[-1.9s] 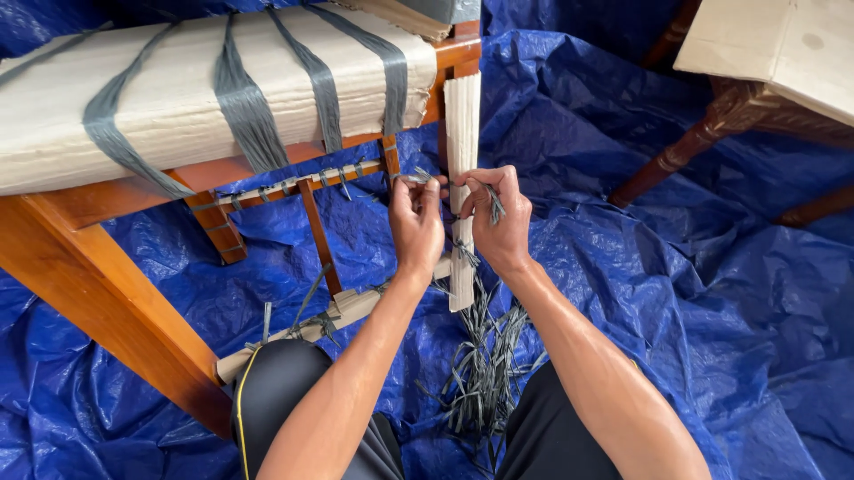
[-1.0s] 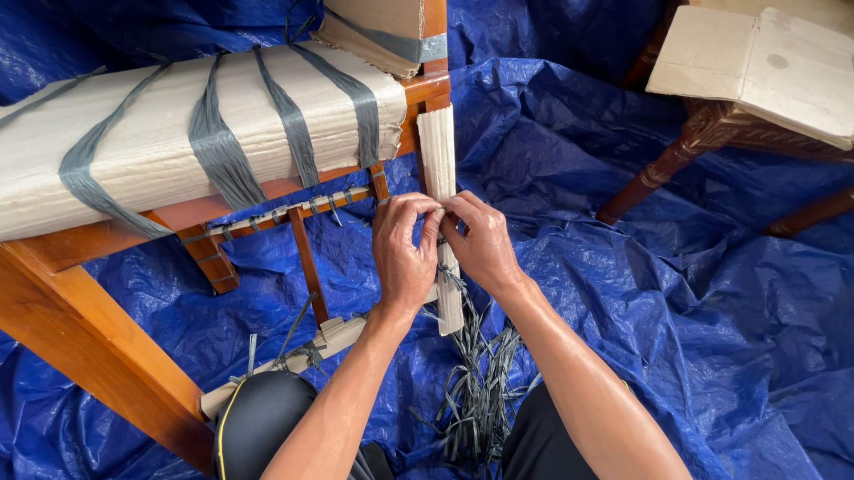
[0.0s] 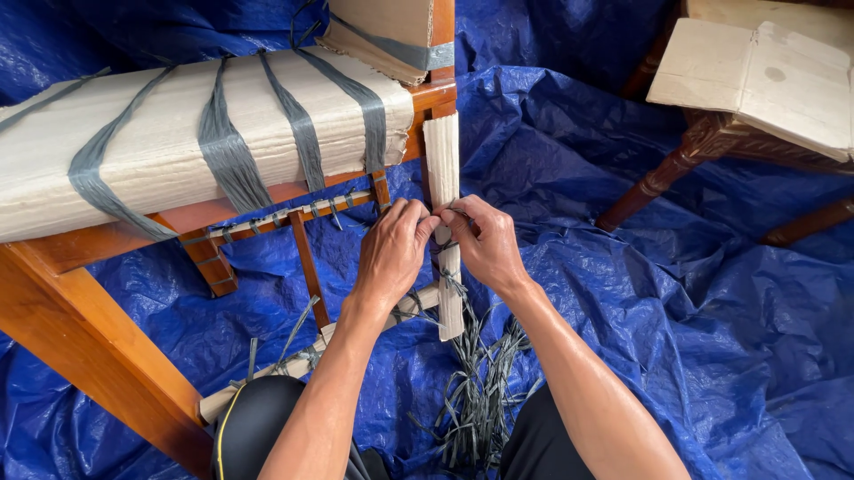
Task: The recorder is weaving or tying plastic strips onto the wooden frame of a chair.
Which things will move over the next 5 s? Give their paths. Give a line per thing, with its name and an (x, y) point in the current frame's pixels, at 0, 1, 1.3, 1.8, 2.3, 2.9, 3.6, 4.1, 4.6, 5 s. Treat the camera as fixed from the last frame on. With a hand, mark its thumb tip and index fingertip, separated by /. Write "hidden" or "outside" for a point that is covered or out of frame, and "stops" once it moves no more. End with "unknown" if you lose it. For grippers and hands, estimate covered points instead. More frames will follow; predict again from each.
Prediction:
gray plastic strip: (442, 224) (443, 230) (446, 228) (443, 225) (444, 230) (445, 218) (448, 205) stops
left hand: (437, 219)/(423, 225) (437, 230)/(440, 217) (439, 228)/(436, 223) (438, 224)/(432, 219) (436, 216)/(441, 208) (429, 210)/(423, 202) (518, 314)/(506, 315) (473, 361)/(472, 355) (483, 368)/(481, 347) (481, 362)/(476, 347)
right hand: (445, 212)/(442, 210) (449, 223)/(444, 222) (446, 232)/(452, 227) (447, 224)/(452, 215) (453, 219)/(451, 215) (461, 225)/(461, 221) (619, 256)/(622, 256) (694, 311)/(698, 312) (695, 317)/(696, 320) (680, 317)/(681, 320)

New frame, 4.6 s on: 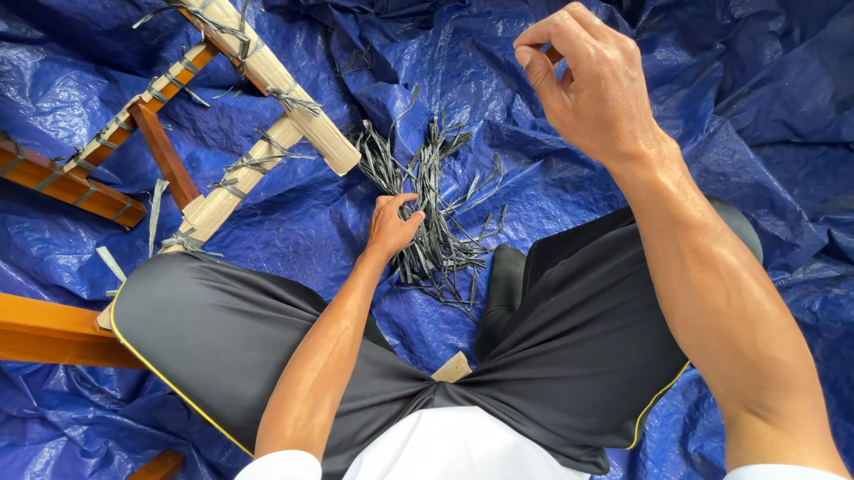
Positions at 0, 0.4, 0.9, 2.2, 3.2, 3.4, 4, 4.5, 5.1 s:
gray plastic strip: hidden hidden hidden (427, 79) outside outside outside outside outside
left hand: (421, 215)/(414, 196) (417, 210)/(410, 197) (412, 188)/(395, 171) (432, 206)/(417, 188) (154, 17)/(183, 15) outside/(222, 13) (108, 3)/(107, 8) (124, 24)/(125, 34) (146, 33)/(131, 39)
right hand: (527, 50)/(531, 53) (517, 59)/(521, 63) (471, 68)/(478, 63) (424, 81)/(435, 86) outside outside outside outside (172, 6)/outside

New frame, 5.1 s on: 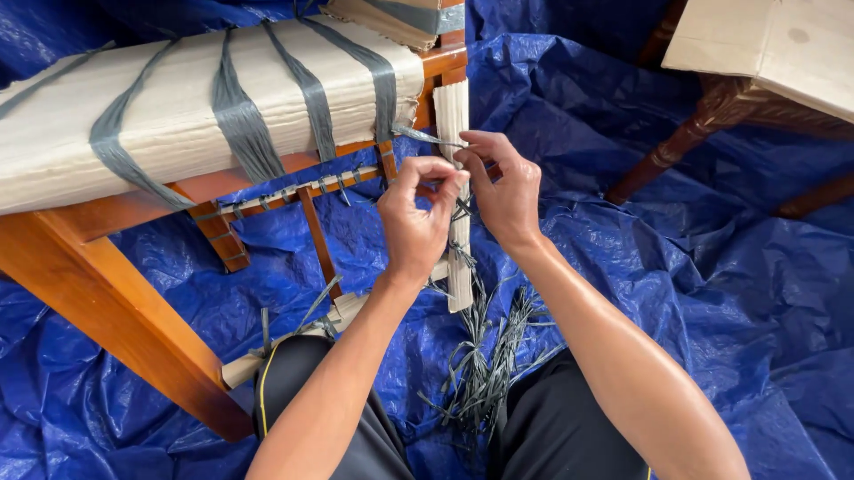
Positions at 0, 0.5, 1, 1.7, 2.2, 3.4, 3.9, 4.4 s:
gray plastic strip: (447, 143) (457, 160) (441, 160) (449, 152) (446, 150) (448, 149) (457, 155) (448, 149)
left hand: (464, 173)/(448, 171) (442, 140)/(448, 133) (440, 164)/(434, 164) (418, 147)/(420, 158) (397, 136)/(400, 134) (452, 159)/(446, 161) (461, 160)/(456, 153) (444, 158)/(443, 141)
right hand: (464, 155)/(463, 140) (458, 159)/(449, 155) (450, 164)/(447, 153) (471, 159)/(478, 154) (477, 155)/(484, 159) (450, 149)/(456, 147) (450, 168)/(444, 155) (455, 144)/(453, 143)

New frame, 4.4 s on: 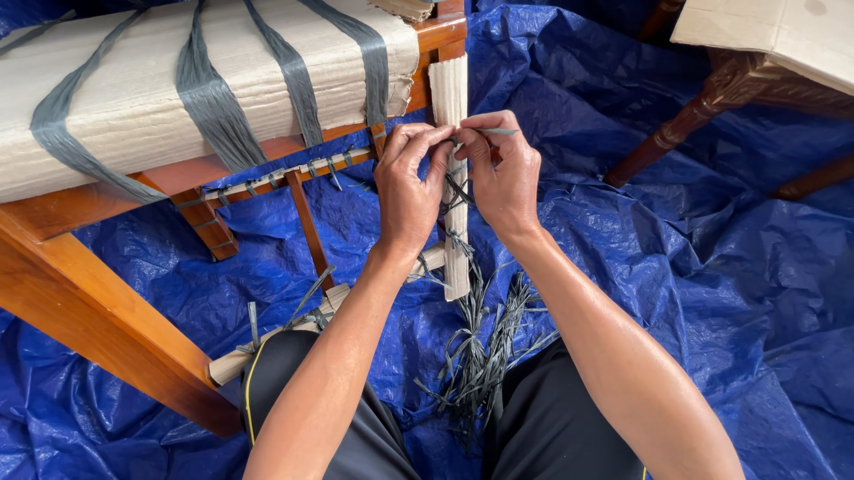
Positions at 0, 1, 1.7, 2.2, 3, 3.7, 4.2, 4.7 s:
left hand: (452, 144)/(451, 126) (444, 137)/(443, 129) (446, 150)/(441, 144) (449, 146)/(439, 145) (442, 147)/(432, 148) (448, 124)/(437, 137) (454, 127)/(437, 154) (447, 128)/(429, 158)
right hand: (464, 129)/(461, 127) (453, 148)/(455, 139) (456, 145)/(457, 140) (455, 144)/(457, 138) (513, 113)/(524, 122) (523, 293)/(523, 291) (543, 344)/(568, 363) (546, 365)/(550, 387)

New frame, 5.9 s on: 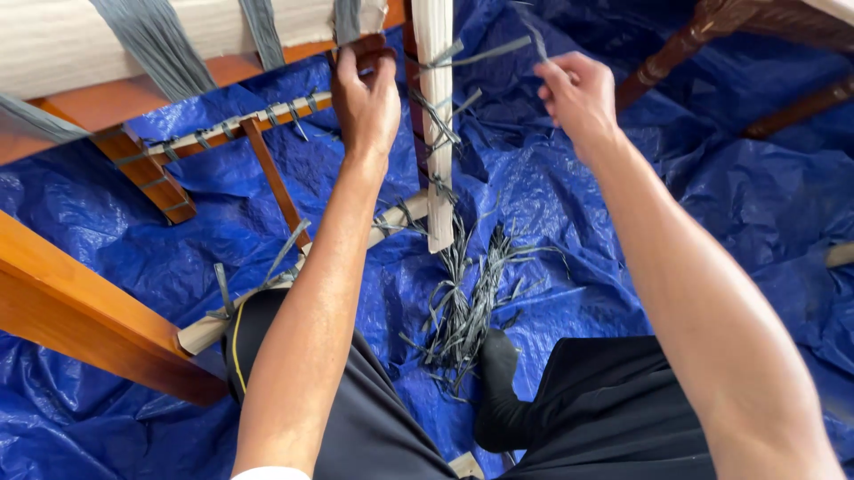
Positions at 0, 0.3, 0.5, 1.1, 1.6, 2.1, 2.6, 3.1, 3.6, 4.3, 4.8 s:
gray plastic strip: (539, 47) (464, 25) (470, 22) (466, 2) (471, 20) (455, 9) (426, 29) (423, 40) (419, 62) (426, 48) (432, 49)
left hand: (386, 55)/(381, 38) (391, 47)/(397, 40) (392, 39)/(399, 38) (384, 57)/(382, 54) (391, 48)/(400, 71) (437, 67)/(422, 80) (429, 54)/(414, 48) (425, 48)/(419, 31) (449, 56)/(438, 20) (423, 56)/(420, 50) (421, 37)/(432, 45)
right hand: (544, 67)/(539, 72) (461, 26)/(457, 30) (438, 34)/(431, 33) (457, 3)/outside (524, 53)/(500, 28) (493, 6)/outside (421, 68)/(412, 48) (438, 42)/(429, 21) (435, 66)/(423, 43) (436, 56)/(431, 42) (433, 59)/(435, 49)

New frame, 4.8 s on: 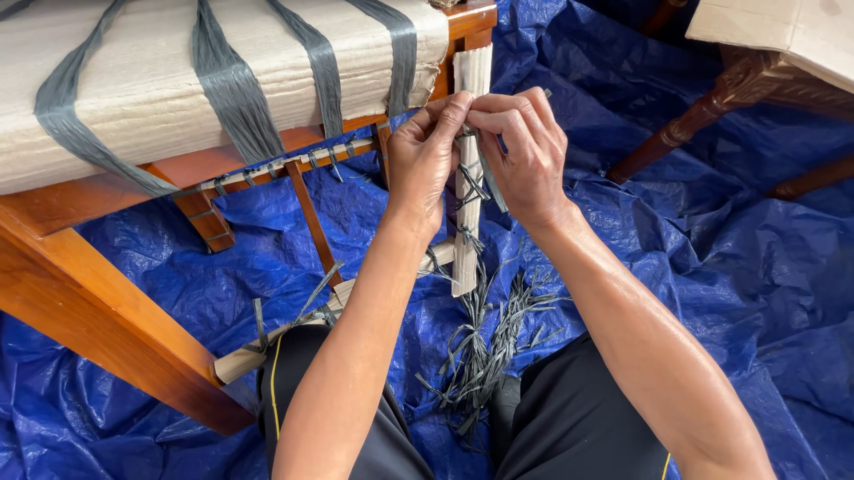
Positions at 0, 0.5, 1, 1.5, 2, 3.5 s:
gray plastic strip: (471, 112) (472, 102) (471, 101) (470, 99) (459, 89) (480, 100)
left hand: (461, 100)/(469, 107) (420, 116)/(422, 116) (417, 114)/(420, 112) (415, 113)/(422, 110) (466, 112)/(463, 114) (466, 102)/(482, 70)
right hand: (472, 122)/(475, 115) (513, 78)/(521, 87) (489, 102)/(495, 93) (497, 91)/(500, 92) (474, 89)/(480, 87) (484, 99)/(493, 96)

